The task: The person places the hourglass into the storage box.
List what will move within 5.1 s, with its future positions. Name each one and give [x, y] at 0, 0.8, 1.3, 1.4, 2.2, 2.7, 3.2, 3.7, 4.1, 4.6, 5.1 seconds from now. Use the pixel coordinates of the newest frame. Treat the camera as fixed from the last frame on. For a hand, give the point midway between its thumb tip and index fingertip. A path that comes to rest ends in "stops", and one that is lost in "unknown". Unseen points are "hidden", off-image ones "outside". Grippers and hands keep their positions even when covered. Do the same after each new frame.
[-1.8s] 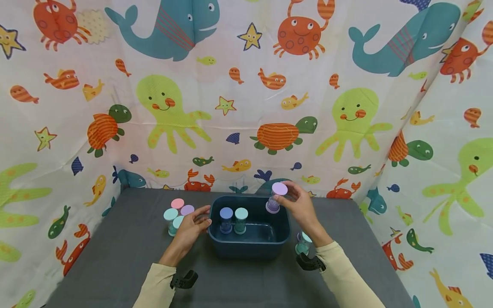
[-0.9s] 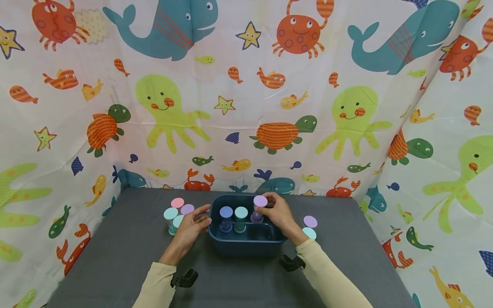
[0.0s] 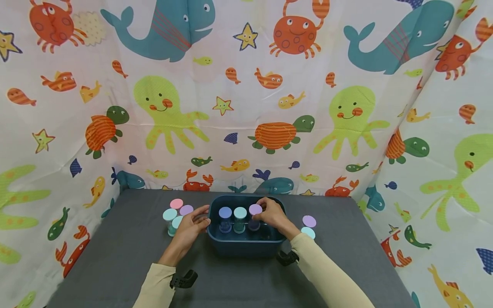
right hand: [256, 211] [256, 215] [256, 214] [256, 215] [255, 213] [255, 213] [255, 213] [255, 214] [254, 212] [257, 208] [264, 203]

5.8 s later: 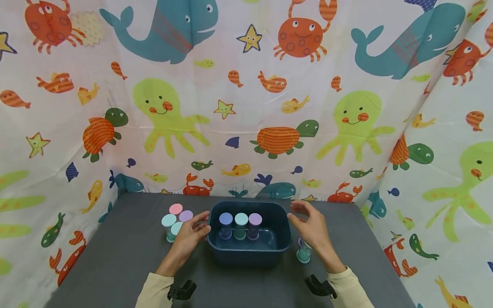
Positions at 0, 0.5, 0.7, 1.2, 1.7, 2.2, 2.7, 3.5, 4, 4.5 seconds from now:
mint green hourglass: [304, 252] [304, 252] [304, 252] [304, 252] [304, 252] [304, 252] [309, 249] [307, 251] [310, 253] [316, 249]
right hand: [291, 208] [305, 214] [310, 218] [320, 226] [318, 231] [316, 234] [311, 240] [307, 240] [310, 240] [315, 233]

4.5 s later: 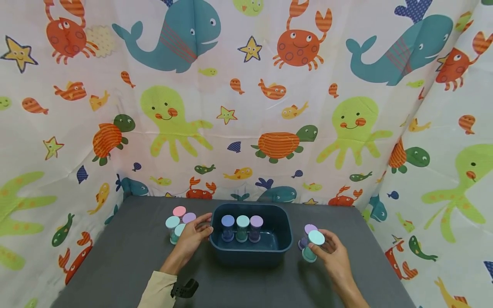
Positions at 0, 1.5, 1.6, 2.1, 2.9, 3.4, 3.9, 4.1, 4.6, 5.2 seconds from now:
mint green hourglass: [313, 246] [291, 220] [288, 219] [267, 221] [239, 227] [231, 229] [228, 232] [226, 233] [225, 237] [224, 240]
right hand: [314, 234] [294, 210] [290, 210] [270, 212] [242, 219] [233, 222] [228, 225] [227, 227] [225, 234] [226, 238]

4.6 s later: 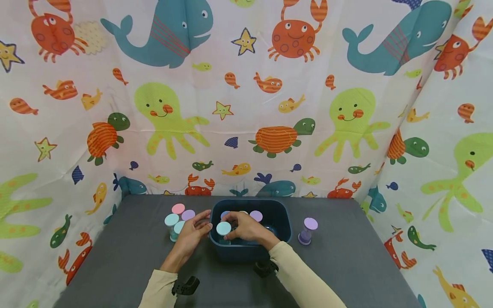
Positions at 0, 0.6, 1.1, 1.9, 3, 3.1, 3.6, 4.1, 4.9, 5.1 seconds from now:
right hand: [225, 230] [225, 234] [226, 235] [224, 236] [238, 218] [244, 216] [268, 208] [284, 208] [307, 210] [310, 211]

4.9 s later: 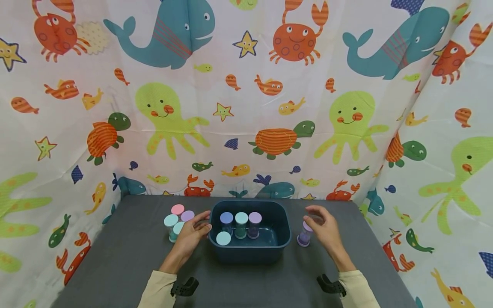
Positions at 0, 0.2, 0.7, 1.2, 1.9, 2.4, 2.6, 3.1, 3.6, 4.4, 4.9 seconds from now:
purple hourglass: [306, 233] [306, 233] [306, 233] [305, 232] [306, 232] [304, 232] [304, 232] [308, 229] [308, 218] [298, 212] [284, 213]
right hand: [306, 211] [309, 212] [312, 217] [310, 219] [308, 222] [307, 223] [308, 223] [310, 219] [311, 208] [303, 200] [288, 201]

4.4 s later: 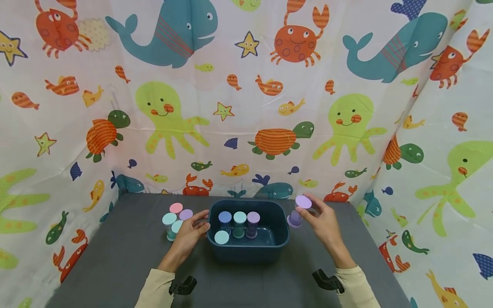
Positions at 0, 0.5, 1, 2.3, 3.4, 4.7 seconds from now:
purple hourglass: [299, 211] [285, 212] [273, 213] [244, 230] [240, 237] [238, 239]
right hand: [301, 200] [286, 201] [273, 203] [243, 224] [240, 235] [238, 238]

